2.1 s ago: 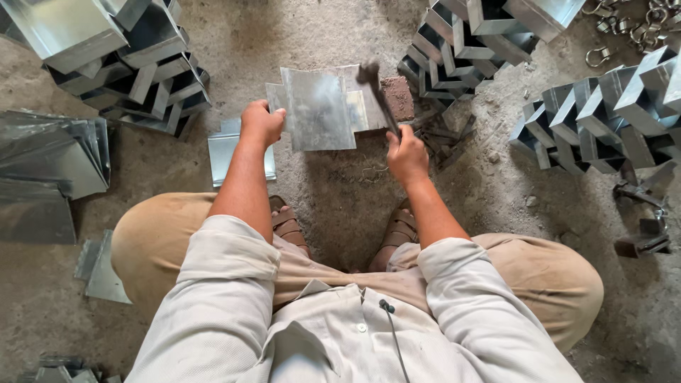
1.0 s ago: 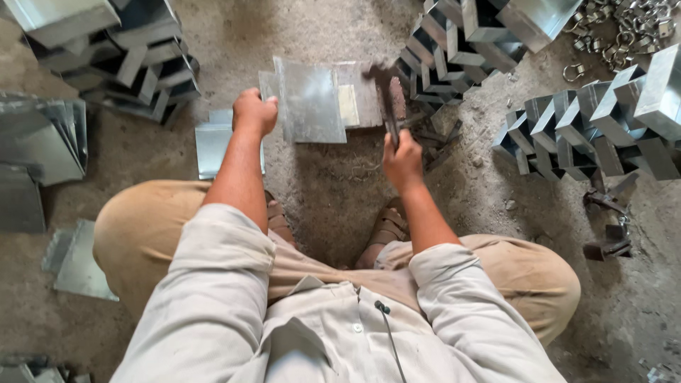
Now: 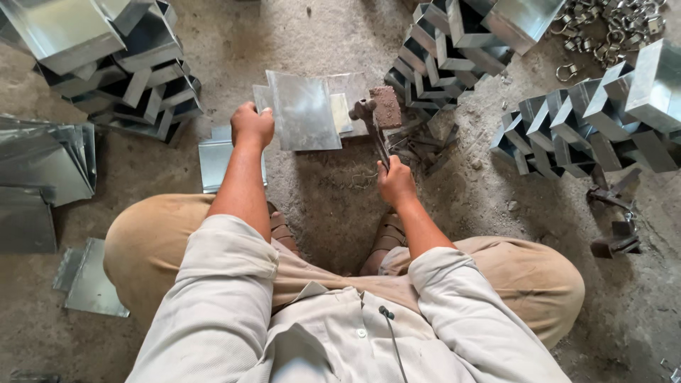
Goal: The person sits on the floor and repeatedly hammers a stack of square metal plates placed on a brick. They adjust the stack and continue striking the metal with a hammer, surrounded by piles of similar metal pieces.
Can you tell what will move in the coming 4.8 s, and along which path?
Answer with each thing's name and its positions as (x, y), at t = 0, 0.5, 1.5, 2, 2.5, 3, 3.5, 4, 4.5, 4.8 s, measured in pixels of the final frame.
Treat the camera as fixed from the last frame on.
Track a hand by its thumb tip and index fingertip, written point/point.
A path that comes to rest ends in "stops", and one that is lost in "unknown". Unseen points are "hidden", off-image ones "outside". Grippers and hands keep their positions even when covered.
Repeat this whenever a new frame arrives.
ball-peen hammer: (373, 129) (389, 121) (439, 97) (449, 88) (385, 131) (411, 134) (492, 135) (520, 98) (483, 63) (366, 136)
square metal plate with tabs: (304, 111) (304, 111) (336, 114) (307, 106) (305, 108) (302, 108) (305, 111) (306, 109) (314, 119) (311, 120)
left hand: (269, 108)/(260, 110) (275, 107)/(271, 111) (309, 126)/(295, 127) (284, 116)/(256, 111) (285, 122)/(257, 118) (282, 121)/(255, 123) (284, 124)/(253, 121) (284, 124)/(258, 122) (293, 133)/(273, 142) (289, 135)/(271, 144)
right hand: (379, 161)/(387, 166) (388, 154)/(396, 159) (413, 117)/(416, 134) (424, 109)/(423, 119) (371, 139)/(378, 156) (383, 133)/(381, 141) (461, 152)/(442, 128) (477, 133)/(460, 118) (471, 101)/(448, 107) (370, 148)/(370, 153)

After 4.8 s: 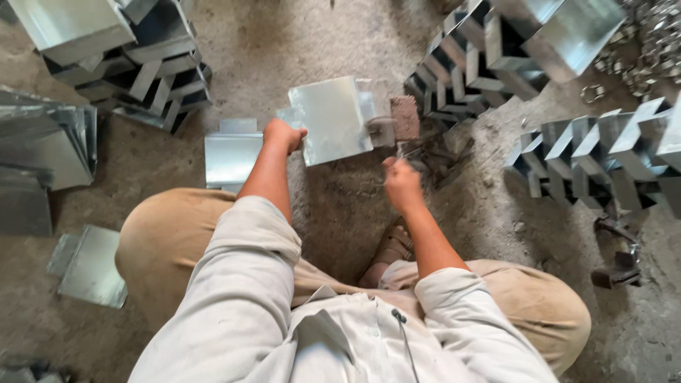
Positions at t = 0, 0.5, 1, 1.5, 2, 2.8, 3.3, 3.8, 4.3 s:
ball-peen hammer: (387, 146) (477, 167) (579, 176) (503, 101) (444, 84) (531, 145) (522, 106) (450, 77) (400, 105)
square metal plate with tabs: (330, 120) (333, 121) (334, 119) (332, 121) (334, 129) (337, 130) (337, 136) stops
left hand: (306, 133)/(287, 140) (308, 134)/(287, 138) (313, 133)/(277, 121) (309, 137)/(262, 107) (310, 149)/(284, 112) (314, 149)/(289, 109) (314, 153)/(291, 113) (311, 156)/(287, 115) (311, 157)/(290, 116)
right hand: (390, 158)/(389, 163) (443, 169)/(432, 157) (529, 192)/(503, 158) (477, 140)/(453, 138) (434, 128)/(426, 142) (485, 161)/(467, 145) (476, 143)/(459, 136) (436, 118)/(425, 134) (401, 133)/(407, 144)

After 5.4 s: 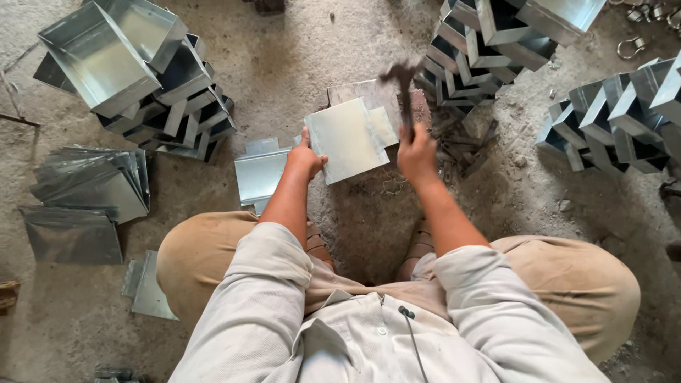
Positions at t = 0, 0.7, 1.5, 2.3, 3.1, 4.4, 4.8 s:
ball-peen hammer: (405, 100) (420, 48) (404, 94) (392, 129) (432, 96) (403, 92) (395, 69)
square metal plate with tabs: (346, 139) (347, 141) (348, 141) (337, 132) (331, 108) (362, 143) (357, 141)
left hand: (325, 161)/(301, 125) (326, 160)/(302, 127) (328, 161)/(304, 127) (317, 153)/(269, 134) (304, 114)/(295, 109) (334, 171)/(346, 154) (331, 170)/(343, 154)
right hand: (401, 126)/(408, 134) (415, 99)/(420, 102) (394, 124)/(404, 121) (412, 162)/(416, 148) (433, 143)/(438, 137) (401, 134)/(410, 125) (395, 124)/(404, 116)

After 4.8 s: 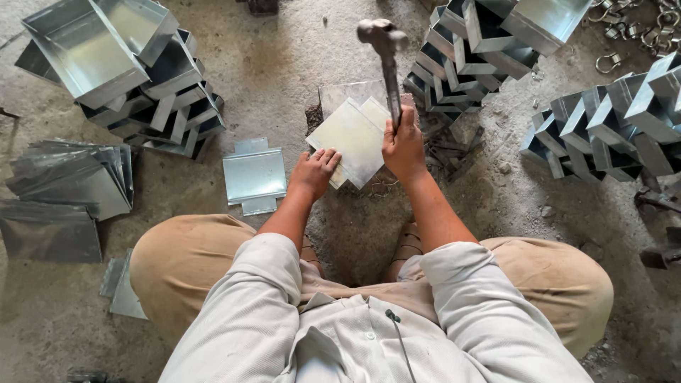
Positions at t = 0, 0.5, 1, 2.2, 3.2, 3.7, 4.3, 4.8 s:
ball-peen hammer: (388, 70) (386, 62) (379, 71) (391, 124) (388, 132) (388, 137) (357, 130) (357, 130)
square metal plate with tabs: (351, 141) (350, 144) (350, 146) (336, 129) (24, 161) (151, 280) (141, 271) (141, 271)
left hand: (325, 169)/(337, 154) (325, 172)/(337, 157) (326, 171)/(337, 155) (319, 158)/(323, 141) outside (207, 314)/(184, 295) (244, 225)/(230, 225) (268, 205)/(237, 204)
right hand: (389, 123)/(398, 116) (388, 117)/(395, 107) (385, 115)/(388, 124) (396, 152)/(403, 163) (395, 164)/(407, 159) (401, 160)/(414, 153) (406, 161)/(409, 153) (403, 169)/(405, 162)

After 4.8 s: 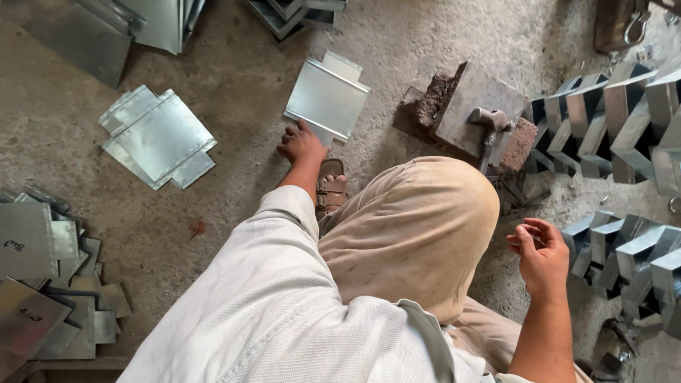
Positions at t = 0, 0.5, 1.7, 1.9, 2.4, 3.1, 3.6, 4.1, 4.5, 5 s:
ball-peen hammer: (488, 143) (488, 143) (488, 143) (488, 143) (488, 143) (488, 143) (488, 143) (466, 147) (506, 152) (532, 144)
square metal plate with tabs: (327, 100) (327, 100) (336, 90) (352, 80) (515, 53) (606, 93) (552, 101) (440, 60) (427, 63) (419, 108)
left hand: (329, 147)/(297, 124) (328, 144)/(300, 114) (313, 92)/(295, 98) (329, 83)/(322, 80) (510, 6)/(506, 5) outside/(391, 10) (490, 102)/(457, 90) (406, 53)/(379, 55) (400, 50)/(371, 52) (399, 101)/(365, 68)
right hand: (522, 228)/(525, 221) (500, 219)/(503, 211) (497, 222)/(499, 214) (504, 222)/(505, 214) (622, 209)/(624, 198) (673, 135)/(600, 116) (562, 156)/(548, 138) (449, 182)/(472, 173) (489, 177)/(483, 174) (498, 181)/(501, 186)

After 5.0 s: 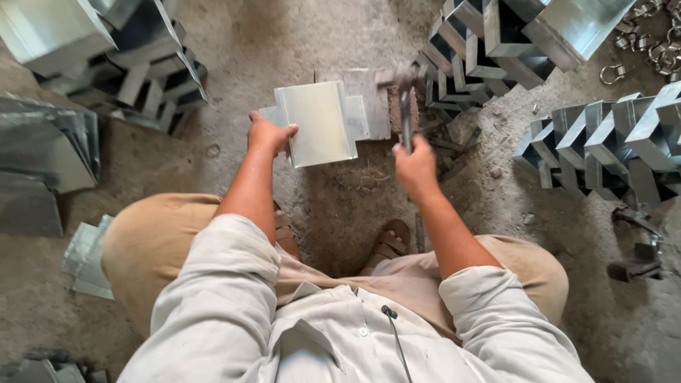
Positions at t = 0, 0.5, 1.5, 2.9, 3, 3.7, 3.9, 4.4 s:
ball-peen hammer: (405, 102) (570, 145) (376, 118) (445, 61) (482, 76) (416, 114) (389, 101) (368, 116)
square metal plate with tabs: (316, 123) (309, 96) (305, 92) (304, 99) (305, 96) (310, 95) (308, 100) (309, 104)
left hand: (293, 127)/(254, 117) (290, 110)/(252, 113) (286, 107)/(252, 110) (284, 110)/(249, 111) stops
right hand: (398, 146)/(404, 148) (528, 172)/(486, 135) (369, 123)/(375, 140) (440, 93)/(417, 101) (461, 107)/(434, 103) (401, 138)/(404, 130) (392, 108)/(385, 129) (372, 120)/(373, 138)

